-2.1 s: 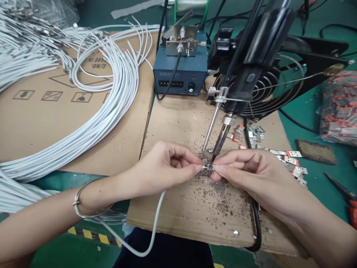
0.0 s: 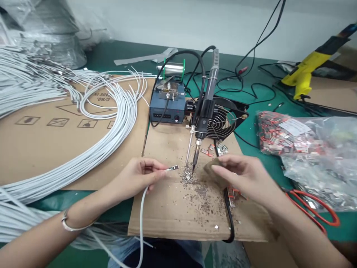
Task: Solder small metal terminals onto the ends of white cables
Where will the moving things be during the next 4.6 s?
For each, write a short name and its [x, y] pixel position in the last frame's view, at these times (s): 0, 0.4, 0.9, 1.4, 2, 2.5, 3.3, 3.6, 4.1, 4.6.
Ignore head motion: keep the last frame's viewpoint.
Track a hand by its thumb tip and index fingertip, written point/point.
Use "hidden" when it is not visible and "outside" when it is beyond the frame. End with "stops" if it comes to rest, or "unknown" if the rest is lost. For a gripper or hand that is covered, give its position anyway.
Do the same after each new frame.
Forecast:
white cable: [141, 222] [141, 222] [141, 222] [141, 224] [141, 223] [148, 231] [156, 223] [156, 222] stops
small metal USB connector: [175, 167] [175, 168] [174, 168] [175, 169] [175, 168] [189, 184] [192, 174] stops
brown cleaning sponge: [216, 172] [208, 179] [206, 183] [212, 187] [208, 191] [261, 160] stops
left hand: [169, 174]/[168, 176] [168, 175]/[168, 177] [168, 175]/[168, 178] [168, 176]/[168, 180] [168, 175]/[167, 177] [183, 190]/[182, 193] [189, 178]/[187, 181] stops
right hand: [214, 167]/[219, 168] [201, 174]/[207, 179] [201, 181]/[199, 181] [203, 181]/[201, 181] [204, 186]/[201, 187] [232, 185]/[229, 180] [192, 174]/[194, 176] stops

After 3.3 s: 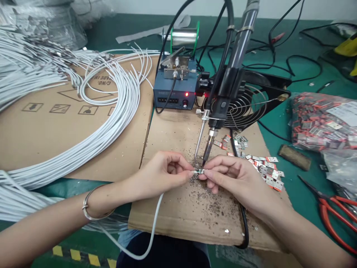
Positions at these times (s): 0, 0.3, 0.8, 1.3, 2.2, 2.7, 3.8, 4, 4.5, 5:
right hand: [201, 172]/[203, 173] [202, 172]/[204, 174] [204, 173]/[206, 173] [202, 172]/[204, 172] [204, 171]/[205, 174] [201, 173]/[203, 175] [195, 183]/[201, 177] [194, 182]/[201, 178] [198, 178]/[202, 177] [202, 175]/[203, 176]

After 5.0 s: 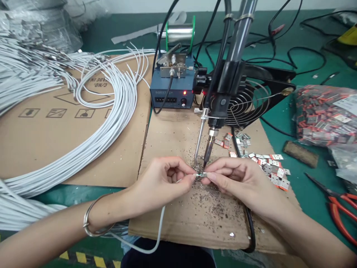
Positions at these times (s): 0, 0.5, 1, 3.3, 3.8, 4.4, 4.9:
white cable: hidden hidden hidden [35, 165] outside outside outside
left hand: [198, 179]/[196, 183] [196, 179]/[197, 184] [196, 179]/[197, 183] [40, 159]/[54, 160] [15, 130]/[73, 143] outside outside

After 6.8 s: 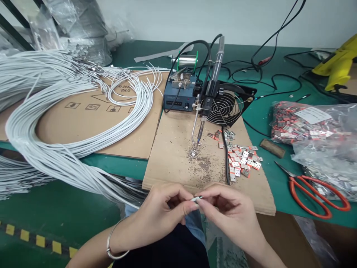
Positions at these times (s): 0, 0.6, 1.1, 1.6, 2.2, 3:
left hand: [198, 206]/[193, 214] [205, 207]/[194, 213] [198, 207]/[194, 215] [204, 207]/[197, 216] [198, 205]/[195, 213] [202, 210]/[198, 218]
right hand: [196, 204]/[196, 204] [224, 188]/[225, 202] [196, 201]/[200, 209] [205, 197]/[208, 210] [231, 185]/[236, 204] [201, 199]/[207, 213]

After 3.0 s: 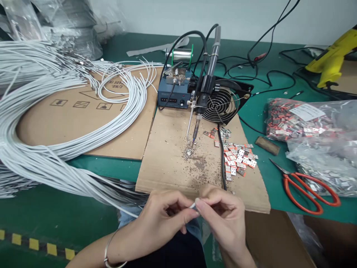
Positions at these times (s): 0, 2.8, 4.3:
white cable: [177, 214] [172, 207] [156, 172]
orange-handled scissors: [298, 183] hidden [284, 176]
left hand: [197, 213]/[193, 221] [192, 202]/[196, 200] [173, 172]/[171, 175]

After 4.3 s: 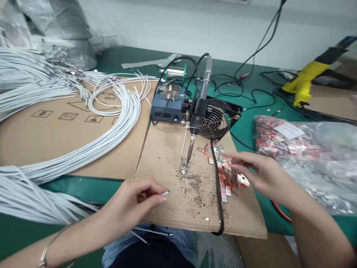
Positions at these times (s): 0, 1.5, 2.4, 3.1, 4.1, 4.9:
white cable: [148, 201] [142, 193] [142, 192] [143, 190] [142, 193] [140, 193]
left hand: [167, 200]/[165, 203] [183, 173]/[183, 171] [182, 172]/[185, 172] [183, 171]/[185, 172] [182, 171]/[184, 172] [184, 170]/[181, 174]
right hand: [230, 166]/[222, 165] [185, 168]/[187, 169] [184, 167]/[188, 167] [187, 166]/[188, 165] stops

